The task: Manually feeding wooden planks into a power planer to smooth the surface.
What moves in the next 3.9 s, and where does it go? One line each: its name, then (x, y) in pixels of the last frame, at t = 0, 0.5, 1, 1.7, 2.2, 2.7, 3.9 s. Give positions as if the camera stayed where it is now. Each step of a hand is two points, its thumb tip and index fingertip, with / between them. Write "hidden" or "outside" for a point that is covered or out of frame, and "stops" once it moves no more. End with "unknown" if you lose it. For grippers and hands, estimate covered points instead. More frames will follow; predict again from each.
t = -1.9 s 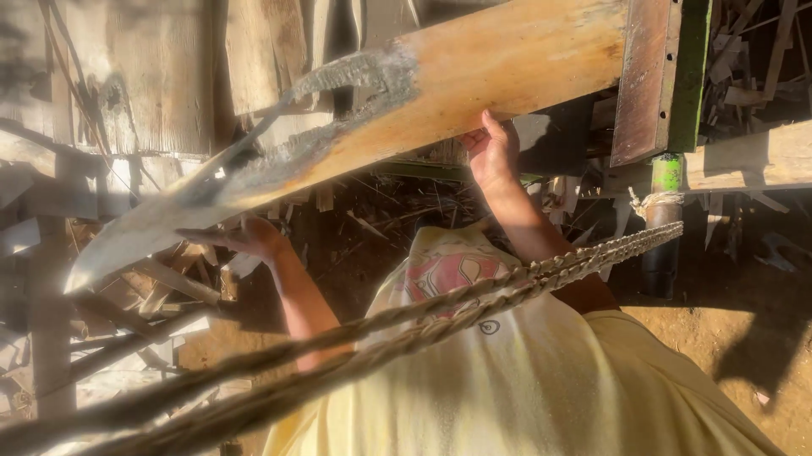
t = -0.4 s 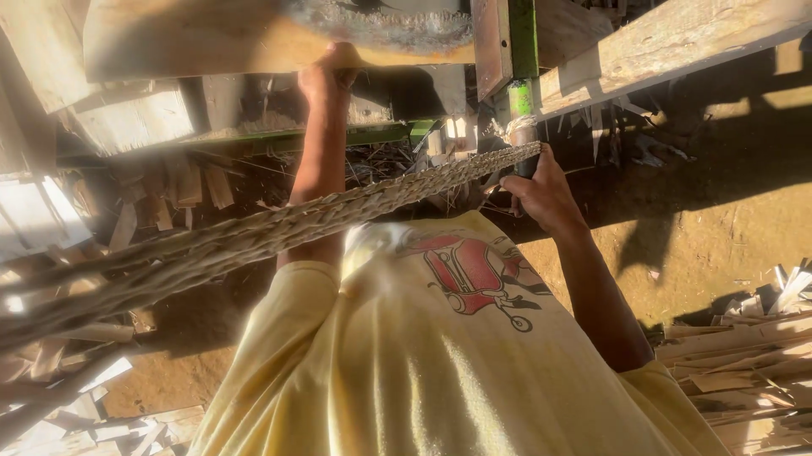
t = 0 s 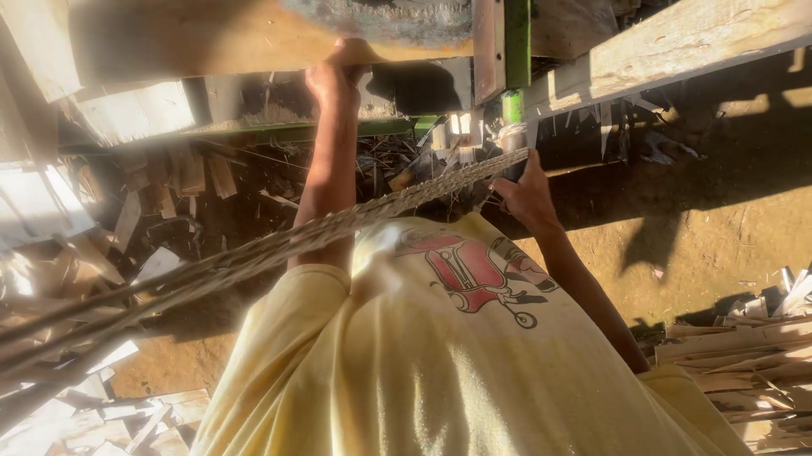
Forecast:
green cutter blade lever with handle: (507, 61) (501, 52) (494, 30) outside stops
wide veneer sheet with dark hole: (273, 32) (217, 16) (237, 32) outside stops
long pale veneer strip: hidden hidden hidden (530, 21) (516, 21) outside outside
left hand: (337, 42)/(341, 40) (254, 31)/(253, 29) (294, 73)/(282, 60) (367, 46)/(338, 19) (372, 42)/(343, 10) (366, 48)/(339, 13) (340, 16)/outside
right hand: (497, 177)/(518, 149) (490, 177)/(500, 154) (488, 167)/(493, 149) (483, 95)/(473, 94) (471, 43)/(475, 26) outside (521, 51)/(534, 15)

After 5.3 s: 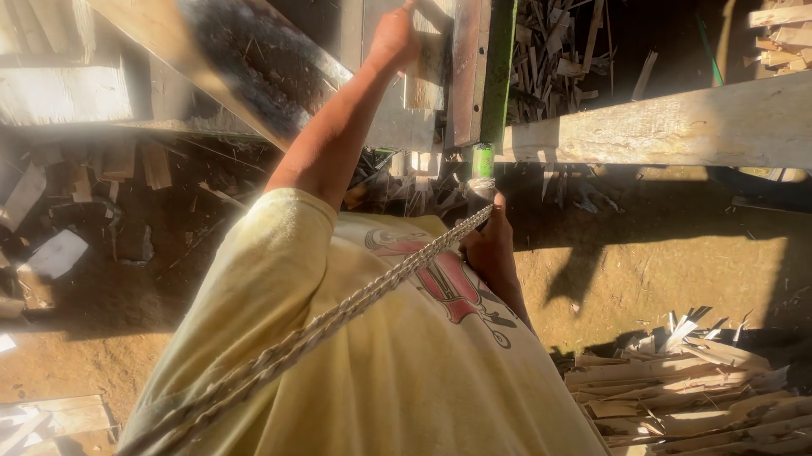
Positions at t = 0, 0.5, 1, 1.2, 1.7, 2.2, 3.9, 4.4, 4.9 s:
green cutter blade lever with handle: (487, 89) (479, 104) (471, 96) (467, 93) (469, 83) (467, 80) (482, 67) (444, 79) (451, 61)
long pale veneer strip: (425, 44) (411, 49) (396, 53) (389, 55) (278, 26) (215, 11) hidden hidden outside
right hand: (466, 225)/(487, 189) (463, 229)/(478, 198) (441, 213)/(457, 192) (449, 223)/(473, 195) (447, 221)/(462, 195) (443, 218)/(466, 189) (455, 212)/(477, 183) (422, 205)/(440, 186) (431, 196)/(449, 180)

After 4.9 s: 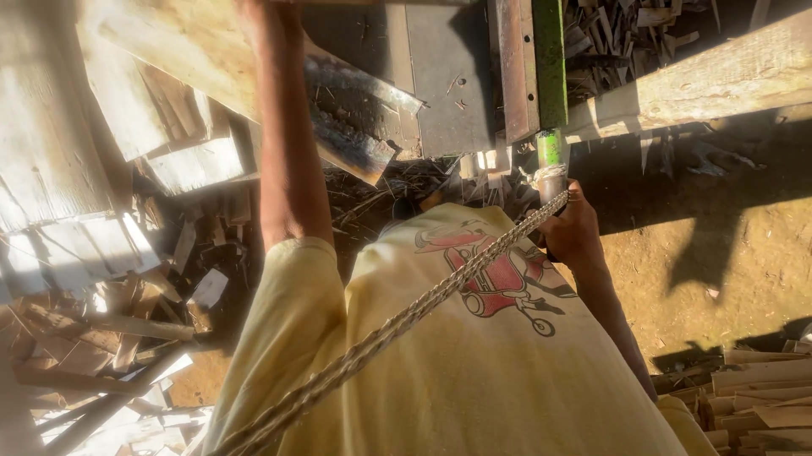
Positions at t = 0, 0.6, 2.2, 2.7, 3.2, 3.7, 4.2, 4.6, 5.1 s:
green cutter blade lever with handle: (539, 76) (539, 87) (536, 48) stops
long pale veneer strip: (343, 3) (316, 38) (187, 72) (221, 84) stops
tan veneer strip with dark end: hidden hidden hidden hidden hidden hidden outside outside (438, 13)
left hand: outside (339, 26)/(342, 21) (210, 138)/(201, 89) (413, 120)/(407, 92) (420, 166)/(417, 148) (428, 166)/(424, 145) (480, 64)/(469, 23) outside (427, 39)/(426, 21)
right hand: (533, 213)/(549, 194) (529, 219)/(547, 197) (552, 189)/(534, 176) (497, 110)/(502, 101) (475, 69)/(476, 70) (492, 59)/(496, 63) (620, 39)/(623, 27) (554, 74)/(563, 39) (580, 111)/(583, 93)

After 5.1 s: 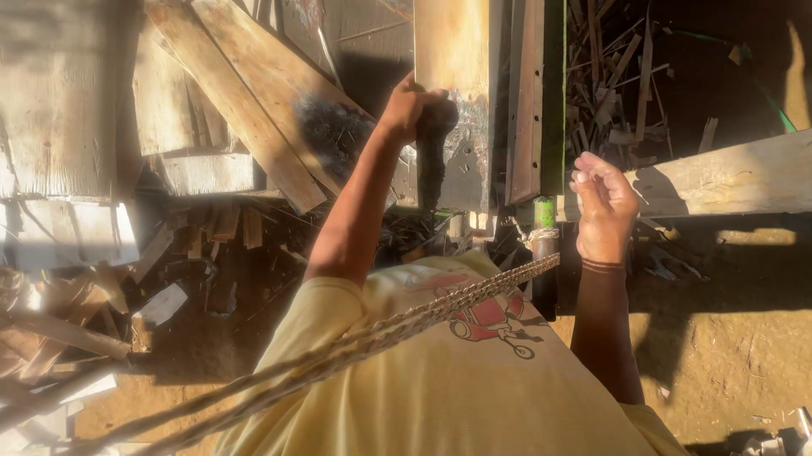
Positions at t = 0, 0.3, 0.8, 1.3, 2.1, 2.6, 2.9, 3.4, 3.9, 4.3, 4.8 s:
green cutter blade lever with handle: (540, 127) (557, 114) (533, 128) (518, 134) (507, 120) (500, 125) (505, 127) (510, 119) (497, 128) (499, 124) (507, 127)
tan veneer strip with dark end: (453, 70) (449, 85) (469, 103) (469, 103) (454, 36) (450, 76) (461, 83) (468, 80) (464, 84) (456, 95) (409, 94)
left hand: (440, 91)/(441, 75) (431, 98)/(423, 83) (447, 132)/(437, 92) (451, 124)/(442, 84) (444, 121)/(435, 80) (438, 128)/(427, 87) (437, 118)/(431, 83) (442, 112)/(439, 77) (449, 103)/(442, 77) (453, 96)/(446, 92) (387, 55)/(378, 54)
right hand: (576, 173)/(579, 158) (569, 204)/(549, 200) (510, 255)/(552, 201) (495, 251)/(532, 204) (492, 241)/(528, 190) (482, 250)/(510, 208) (491, 250)/(516, 205) (490, 243)/(503, 232) (474, 232)/(497, 194) (478, 225)/(509, 178) (499, 235)/(528, 190)

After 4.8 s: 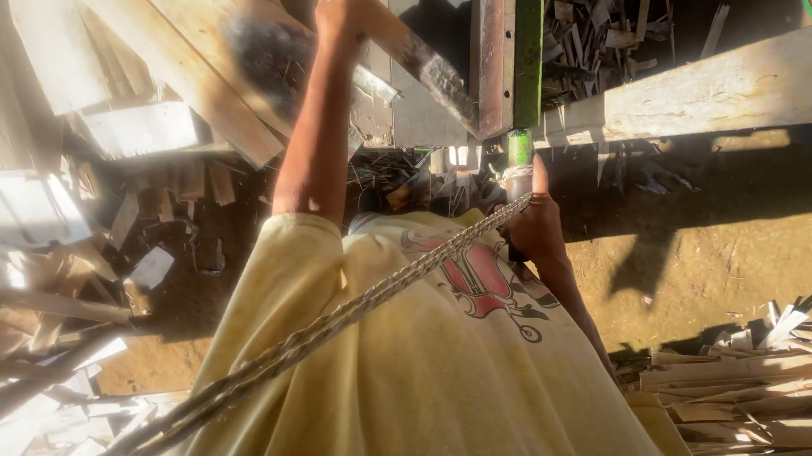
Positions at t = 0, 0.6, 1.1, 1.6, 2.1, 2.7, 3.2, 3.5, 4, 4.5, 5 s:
green cutter blade lever with handle: (516, 76) (520, 83) (506, 89) (526, 82) (528, 32) (528, 32) (528, 32) (528, 32) (528, 32) (557, 65) (544, 76)
tan veneer strip with dark end: (393, 38) (335, 28) (347, 26) (268, 25) (223, 54) stops
narrow tan veneer strip: hidden hidden hidden hidden hidden hidden outside outside (319, 9) (287, 53) (367, 36)
left hand: outside (366, 33)/(374, 36) (377, 29)/(388, 32) (292, 48)/(239, 41) (298, 78)/(259, 46) (316, 148)/(294, 124) (377, 95)/(354, 61) outside outside (285, 42)/(292, 43) (391, 24)/(394, 28)
right hand: (508, 205)/(541, 152) (501, 211)/(540, 158) (491, 198)/(513, 163) (511, 198)/(535, 154) (483, 141)/(488, 124) (465, 62)/(465, 59) (549, 63)/(548, 65) (609, 47)/(621, 32) (568, 67)/(579, 33) (549, 220)/(557, 171) (537, 221)/(554, 175)

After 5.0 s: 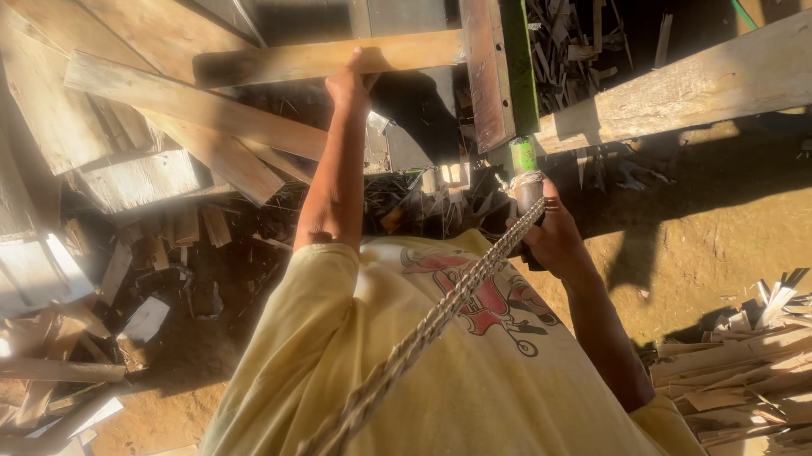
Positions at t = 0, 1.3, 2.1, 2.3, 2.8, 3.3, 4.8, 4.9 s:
green cutter blade lever with handle: (505, 82) (519, 81) (480, 77) (493, 78) (517, 64) outside hidden hidden
tan veneer strip with dark end: (203, 109) (203, 109) (203, 109) (203, 109) (203, 109) (203, 109) outside hidden
narrow tan veneer strip: (336, 58) (395, 78) (357, 6) (365, 31) (349, 112) (257, 114) (6, 329) hidden
left hand: (358, 45)/(361, 48) (380, 89)/(369, 69) (363, 11)/(359, 4) (349, 27)/(348, 27) (351, 126)/(348, 123) (260, 124)/(250, 114) (46, 319)/(47, 302) outside
right hand: (514, 220)/(525, 175) (509, 213)/(522, 190) (473, 196)/(490, 174) (486, 204)/(500, 184) (535, 195)/(526, 184) (326, 152)/(315, 137) (41, 329)/(5, 285) outside

